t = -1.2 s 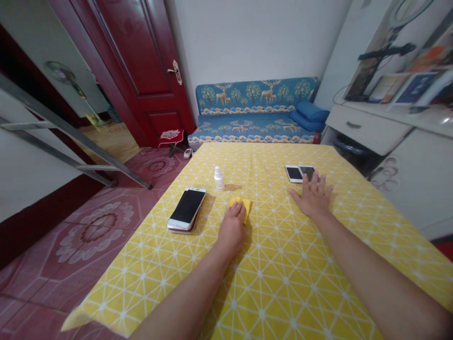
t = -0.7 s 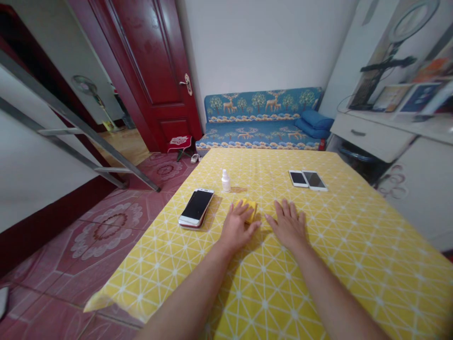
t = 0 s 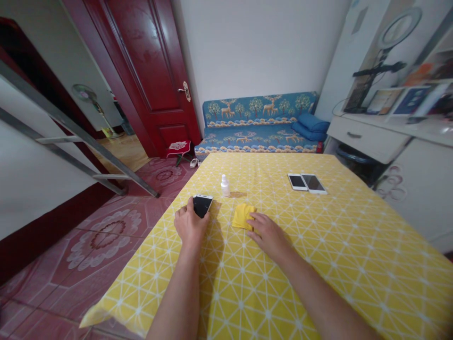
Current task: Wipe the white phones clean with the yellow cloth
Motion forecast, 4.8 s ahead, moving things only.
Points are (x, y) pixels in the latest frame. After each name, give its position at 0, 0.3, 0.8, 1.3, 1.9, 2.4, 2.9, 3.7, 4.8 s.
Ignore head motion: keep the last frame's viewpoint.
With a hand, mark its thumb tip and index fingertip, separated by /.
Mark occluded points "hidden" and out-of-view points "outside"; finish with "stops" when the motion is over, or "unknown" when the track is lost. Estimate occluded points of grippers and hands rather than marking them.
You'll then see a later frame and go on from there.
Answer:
yellow cloth: (244, 216) (261, 213) (289, 205) (268, 207) (279, 202) (285, 205) (287, 204) (274, 205) (258, 215)
white phone with squared corners: (199, 209) (222, 207) (265, 222) (272, 229) (278, 222) (285, 227) (279, 226) (270, 236) (265, 227)
left hand: (206, 211)/(192, 197) (228, 212)/(216, 194) (269, 223)/(258, 205) (265, 215)/(265, 214) (278, 214)/(278, 205) (282, 225)/(276, 208) (283, 232)/(280, 208) (265, 214)/(285, 237) (258, 207)/(269, 209)
right hand: (250, 231)/(245, 221) (275, 214)/(273, 218) (298, 207)/(296, 208) (276, 216)/(273, 217) (282, 211)/(281, 205) (286, 210)/(280, 215) (286, 208)/(282, 208) (280, 212)/(272, 203) (266, 228)/(253, 219)

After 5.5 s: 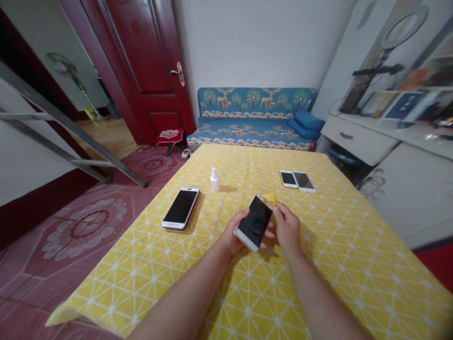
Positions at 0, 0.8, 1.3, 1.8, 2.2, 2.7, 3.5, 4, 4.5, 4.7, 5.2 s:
yellow cloth: (270, 199) (249, 203) (252, 205) (241, 212) (251, 203) (261, 196) (257, 201) (251, 205) (256, 202) (259, 198) (269, 195)
white phone with squared corners: (255, 222) (237, 205) (237, 200) (239, 199) (249, 203) (257, 216) (257, 217) (252, 206) (256, 203) (258, 207) (256, 203)
left hand: (250, 209)/(270, 215) (234, 203)/(236, 201) (237, 201)/(235, 201) (233, 203)/(240, 204) (246, 200)/(248, 199) (255, 208)/(256, 206) (255, 209)/(256, 206) (251, 201)/(251, 200) (255, 197)/(257, 195) (257, 201)/(259, 198) (254, 199)/(255, 197)
right hand: (275, 206)/(270, 202) (258, 215)/(252, 202) (262, 215)/(252, 204) (249, 225)/(235, 219) (259, 219)/(243, 210) (265, 213)/(250, 203) (262, 214)/(247, 206) (259, 216)/(244, 210) (259, 212)/(246, 205) (262, 210)/(249, 204) (275, 205)/(268, 194)

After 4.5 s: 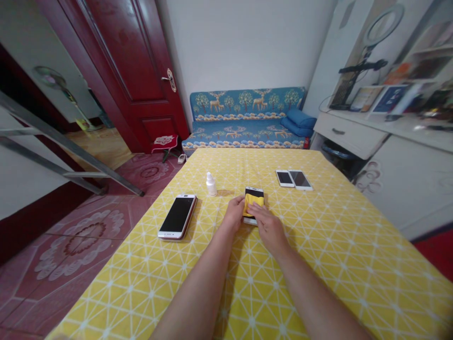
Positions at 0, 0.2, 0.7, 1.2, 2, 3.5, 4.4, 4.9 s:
yellow cloth: (253, 205) (256, 201) (265, 197) (243, 204) (267, 191) (241, 210) (263, 193) (274, 199)
white phone with squared corners: (253, 206) (255, 211) (253, 207) (238, 198) (253, 215) (240, 201) (259, 215) (261, 222)
left hand: (252, 201)/(253, 198) (254, 204)/(256, 201) (251, 202)/(252, 200) (237, 194)/(247, 197) (247, 200)/(261, 204) (234, 195)/(250, 194) (255, 203)/(264, 205) (254, 206)/(268, 210)
right hand: (257, 216)/(244, 210) (259, 213)/(246, 208) (272, 207)/(265, 196) (251, 220)/(240, 208) (270, 211)/(260, 194) (247, 227)/(230, 217) (267, 210)/(255, 195) (284, 206)/(274, 195)

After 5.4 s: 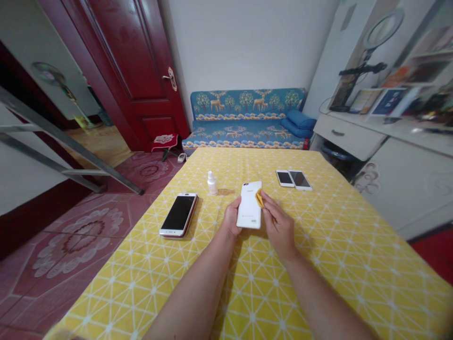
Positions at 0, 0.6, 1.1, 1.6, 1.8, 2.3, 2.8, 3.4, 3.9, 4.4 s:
yellow cloth: (260, 198) (244, 211) (241, 209) (240, 211) (251, 202) (264, 196) (249, 205) (268, 197) (253, 200) hidden
white phone with squared corners: (250, 205) (245, 199) (250, 201) (255, 202) (258, 206) (255, 205) (261, 209) (258, 210) (246, 200) (248, 195)
left hand: (242, 197)/(252, 196) (242, 197)/(242, 200) unknown
right hand: (266, 211)/(259, 200) (257, 227)/(245, 215) (250, 221)/(241, 209) (253, 218)/(239, 211) (262, 213)/(247, 202) (272, 207)/(262, 196) (259, 213)/(244, 204) (276, 208)/(266, 193) (266, 215)/(254, 203) (260, 211)/(259, 202)

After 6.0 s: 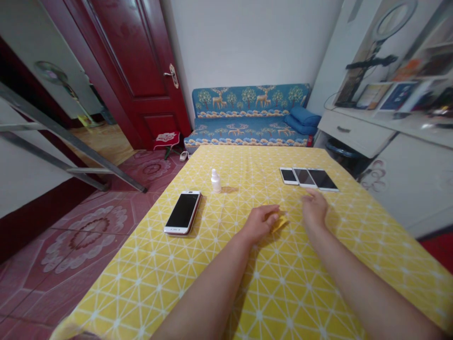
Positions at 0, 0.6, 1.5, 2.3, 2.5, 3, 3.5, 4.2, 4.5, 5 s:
yellow cloth: (279, 223) (263, 216) (264, 216) (265, 215) (267, 218) (272, 228) (272, 219) (288, 197) stops
white phone with rounded corners: (183, 211) (183, 211) (183, 211) (223, 202) (239, 210) (260, 205) (251, 201) (273, 216) (276, 217) (278, 223)
left hand: (278, 216)/(284, 210) (230, 194)/(234, 182) (203, 197)/(188, 193) (231, 186)/(210, 172) (241, 189)/(237, 190) (249, 193)/(262, 197) (232, 191)/(248, 194) (259, 204)/(271, 209) (267, 211)/(275, 208) (270, 213)/(286, 219)

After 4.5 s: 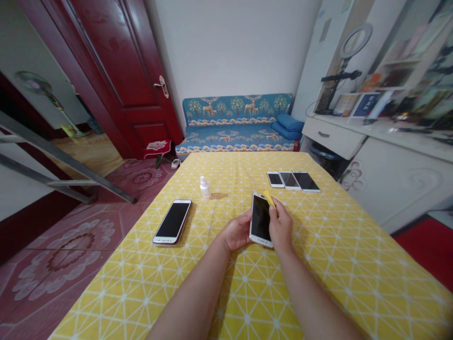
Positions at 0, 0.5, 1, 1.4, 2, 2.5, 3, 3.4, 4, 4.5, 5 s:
yellow cloth: (269, 199) (271, 197) (259, 195) (245, 203) (234, 215) (237, 210) (257, 196) (254, 199) (243, 205) (243, 207) (245, 202)
white phone with rounded corners: (261, 219) (262, 224) (260, 228) (254, 215) (237, 202) (242, 203) (251, 220) (246, 210) (231, 198) (232, 199) (241, 204)
left hand: (254, 214)/(262, 210) (256, 215)/(271, 220) (257, 217)/(269, 215) (248, 209)/(258, 216) (235, 203)/(242, 201) (234, 203)/(247, 204) (247, 208)/(256, 211) (238, 203)/(252, 206) (234, 200)/(229, 189) (230, 199)/(230, 191) (236, 204)/(239, 197)
right hand: (272, 206)/(271, 196) (276, 204)/(272, 196) (268, 205)/(260, 195) (255, 212)/(245, 204) (245, 224)/(233, 216) (247, 219)/(236, 209) (264, 209)/(257, 193) (263, 212)/(254, 198) (252, 218)/(243, 203) (255, 217)/(242, 206) (259, 216)/(247, 203)

